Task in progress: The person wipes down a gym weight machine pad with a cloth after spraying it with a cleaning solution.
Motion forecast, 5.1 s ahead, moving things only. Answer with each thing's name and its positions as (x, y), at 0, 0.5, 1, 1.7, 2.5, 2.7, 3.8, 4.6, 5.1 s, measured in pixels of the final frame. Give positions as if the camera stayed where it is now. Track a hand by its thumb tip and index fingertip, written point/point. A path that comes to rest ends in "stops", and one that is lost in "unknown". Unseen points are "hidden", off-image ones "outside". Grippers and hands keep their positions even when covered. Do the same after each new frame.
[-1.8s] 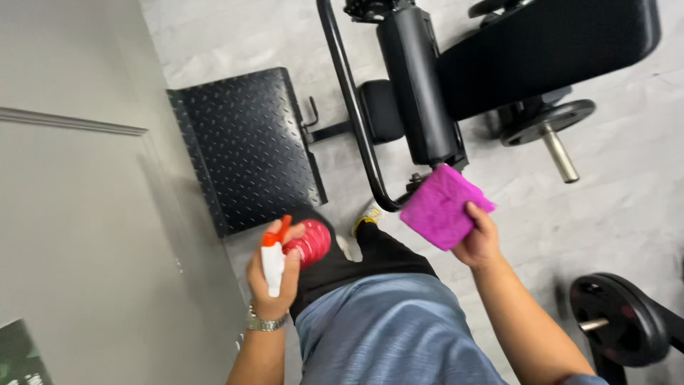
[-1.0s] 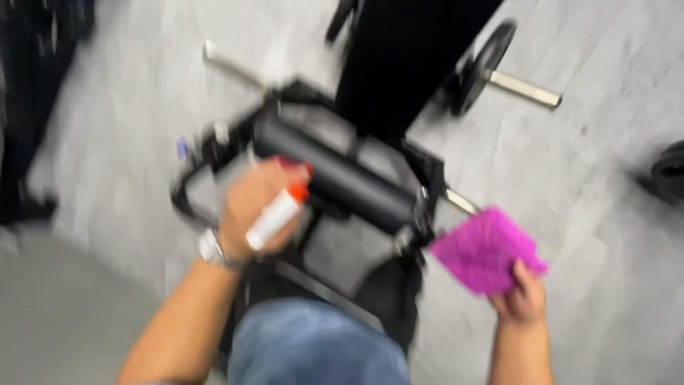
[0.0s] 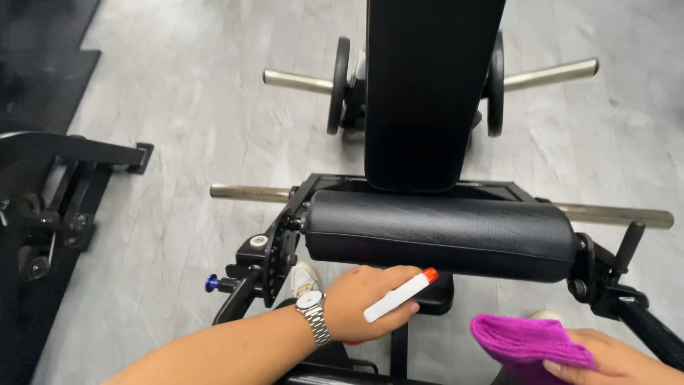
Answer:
red spray bottle with white trigger head: (385, 308) (347, 277) (260, 226) (263, 217) (272, 209) (291, 224) (360, 259) (361, 260) (369, 244)
magenta cleaning cloth: (529, 344) (620, 259) (457, 225) (387, 210) (399, 219) (401, 218) (406, 223) (395, 216) (346, 201)
left hand: (413, 312)/(420, 294) (373, 267)/(377, 229) (269, 205)/(251, 167) (260, 196)/(248, 155) (294, 186)/(289, 159) (321, 208)/(320, 183) (385, 264)/(399, 221) (384, 265)/(397, 228) (384, 252)/(392, 223)
right hand: (545, 374)/(523, 368) (662, 264)/(643, 239) (450, 267)/(436, 217) (343, 240)/(349, 191) (433, 236)/(396, 211) (435, 216)/(398, 205) (441, 283)/(387, 225) (410, 243)/(380, 218) (361, 244)/(341, 208)

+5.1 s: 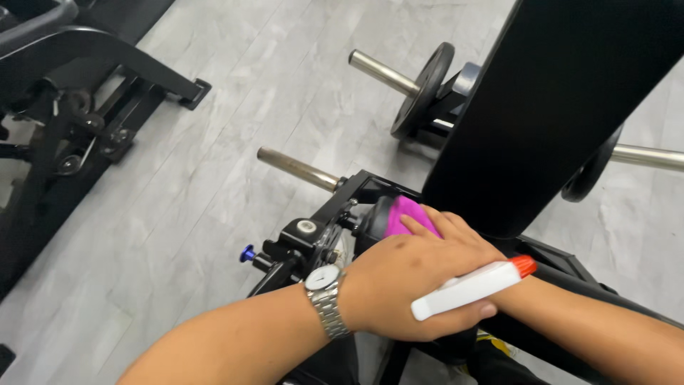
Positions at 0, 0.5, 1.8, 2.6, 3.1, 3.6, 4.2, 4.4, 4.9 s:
red spray bottle with white trigger head: (462, 295) (459, 288) (467, 299) (460, 313) (452, 317) (461, 324) (466, 312) (465, 316) (463, 330)
magenta cleaning cloth: (411, 221) (459, 256) (541, 318) (524, 272) (454, 229) (497, 316) (466, 244) (446, 242) (449, 245)
left hand: (487, 316)/(494, 280) (474, 305)/(500, 257) (489, 320)/(496, 267) (490, 334)/(497, 286) (498, 346)/(498, 299) (493, 356)/(514, 286) (493, 346)/(499, 300) (494, 350)/(490, 309) (494, 361)/(503, 316)
right hand: (413, 274)/(402, 227) (471, 303)/(455, 254) (521, 374)/(534, 308) (523, 309)/(500, 269) (446, 248)/(428, 228) (492, 344)/(462, 321) (439, 287)/(449, 241) (432, 282)/(435, 233) (436, 286)/(437, 234)

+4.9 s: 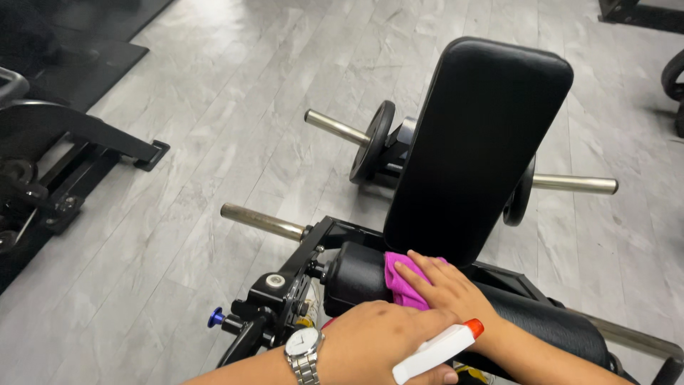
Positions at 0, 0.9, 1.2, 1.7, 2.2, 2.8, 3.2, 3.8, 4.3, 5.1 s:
red spray bottle with white trigger head: (427, 358) (433, 355) (433, 356) (420, 363) (418, 358) (378, 295) (354, 283) (351, 281) (357, 273) (356, 287)
magenta cleaning cloth: (411, 279) (415, 281) (476, 317) (521, 353) (363, 272) (515, 288) (360, 267) (562, 327) (494, 274) (532, 309)
left hand: (455, 382)/(460, 340) (443, 366)/(445, 342) outside/(454, 338) outside/(449, 340) outside/(466, 326) (413, 295)/(410, 250) (385, 267)/(376, 232) (381, 268)/(372, 250) (386, 264)/(373, 254) (397, 271)/(391, 259)
right hand: (405, 321)/(399, 270) (413, 312)/(404, 271) (483, 365)/(462, 313) outside/(500, 375) (356, 319)/(345, 273) (521, 304)/(495, 293) (346, 312)/(344, 304) (570, 375)/(568, 327) (497, 289)/(483, 281) (518, 348)/(529, 293)

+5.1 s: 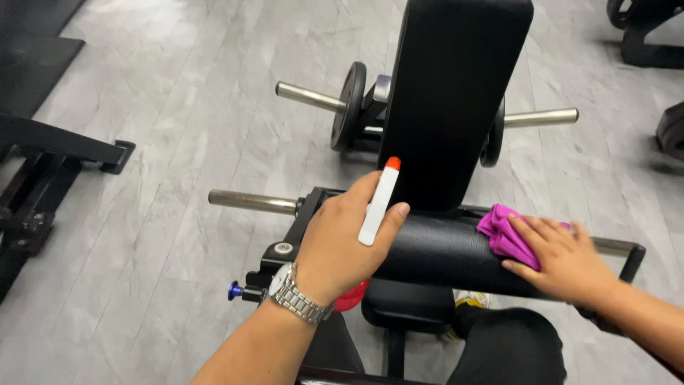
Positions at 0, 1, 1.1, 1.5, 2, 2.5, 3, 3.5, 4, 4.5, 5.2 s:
red spray bottle with white trigger head: (366, 235) (380, 235) (382, 236) (377, 238) (372, 247) (371, 247) (365, 242) (376, 241) (362, 241) (364, 242) (355, 242)
magenta cleaning cloth: (515, 236) (459, 242) (433, 241) (326, 210) (518, 270) (557, 270) (502, 267) (405, 251) (369, 238) (479, 261) (476, 235)
left hand: (402, 213)/(393, 205) (415, 224)/(408, 200) (415, 225)/(408, 205) (409, 228)/(403, 193) (412, 233)/(403, 202) (407, 231)/(399, 201) (401, 224)/(390, 192) (418, 225)/(406, 196) (402, 225)/(396, 193) (407, 226)/(402, 197) (398, 224)/(391, 201)
right hand: (507, 271)/(512, 223) (458, 284)/(447, 234) (431, 281)/(416, 235) (378, 270)/(355, 249) (537, 297)/(505, 282) (570, 303)/(543, 276) (517, 299)/(483, 281) (414, 277)/(378, 271) (369, 264)/(343, 257) (490, 300)/(461, 275) (502, 255)/(491, 233)

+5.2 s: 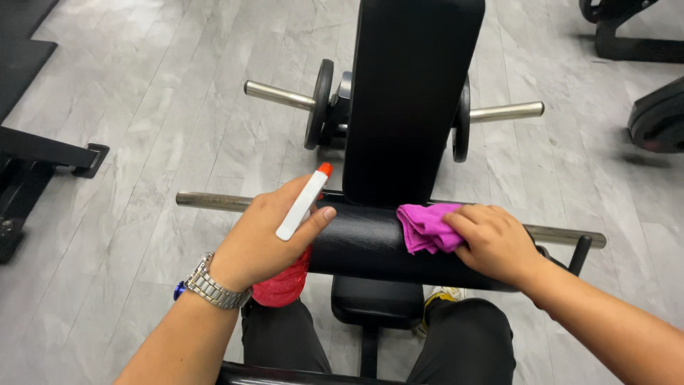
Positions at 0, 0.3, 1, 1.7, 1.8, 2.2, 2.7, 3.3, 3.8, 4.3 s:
red spray bottle with white trigger head: (291, 237) (290, 239) (308, 249) (311, 238) (308, 237) (299, 234) (317, 244) (326, 254) (315, 234) (306, 233)
magenta cleaning cloth: (433, 228) (456, 215) (483, 198) (423, 232) (425, 225) (408, 147) (399, 152) (394, 152) (402, 146) (411, 136)
left hand: (331, 218)/(329, 195) (327, 219)/(330, 194) (349, 237)/(351, 210) (352, 225)/(350, 195) (348, 221)/(347, 193) (338, 220)/(335, 188) (357, 226)/(356, 204) (363, 237)/(364, 232) (342, 211)/(345, 202) (335, 211)/(340, 197)
right hand: (458, 247)/(447, 225) (501, 224)/(488, 212) (507, 206)/(503, 193) (430, 275)/(404, 229) (438, 246)/(414, 220) (453, 142)/(418, 131) (427, 148)/(405, 130) (437, 135)/(392, 131) (447, 129)/(400, 122) (462, 121)/(408, 108)

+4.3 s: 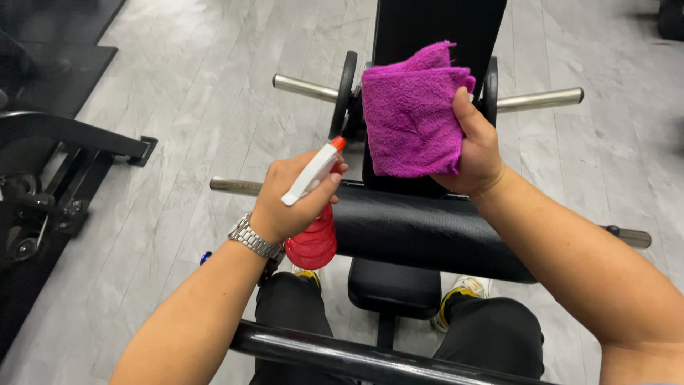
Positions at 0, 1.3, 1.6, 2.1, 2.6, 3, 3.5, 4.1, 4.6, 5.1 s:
red spray bottle with white trigger head: (312, 206) (277, 185) (275, 185) (271, 183) (296, 210) (310, 221) (287, 196) (286, 208) stops
magenta cleaning cloth: (415, 115) (395, 230) (393, 222) (333, 201) (405, 237) (522, 255) (354, 233) (504, 251) (506, 224) (387, 227)
left hand: (339, 187)/(345, 174) (287, 159)/(292, 142) (283, 152)/(288, 138) (288, 148)/(290, 133) (330, 187)/(334, 170) (353, 212)/(358, 194) (316, 170)/(322, 170) (318, 184)/(322, 182) (316, 188)/(324, 181) (318, 183)/(323, 173)
right hand: (464, 99)/(412, 89) (405, 272)/(372, 234) (394, 256)/(377, 220) (323, 240)/(308, 213) (412, 283)/(391, 252) (544, 285)/(503, 263) (367, 267)/(331, 256) (527, 282)/(483, 271) (522, 248)/(490, 221) (393, 261)/(367, 232)

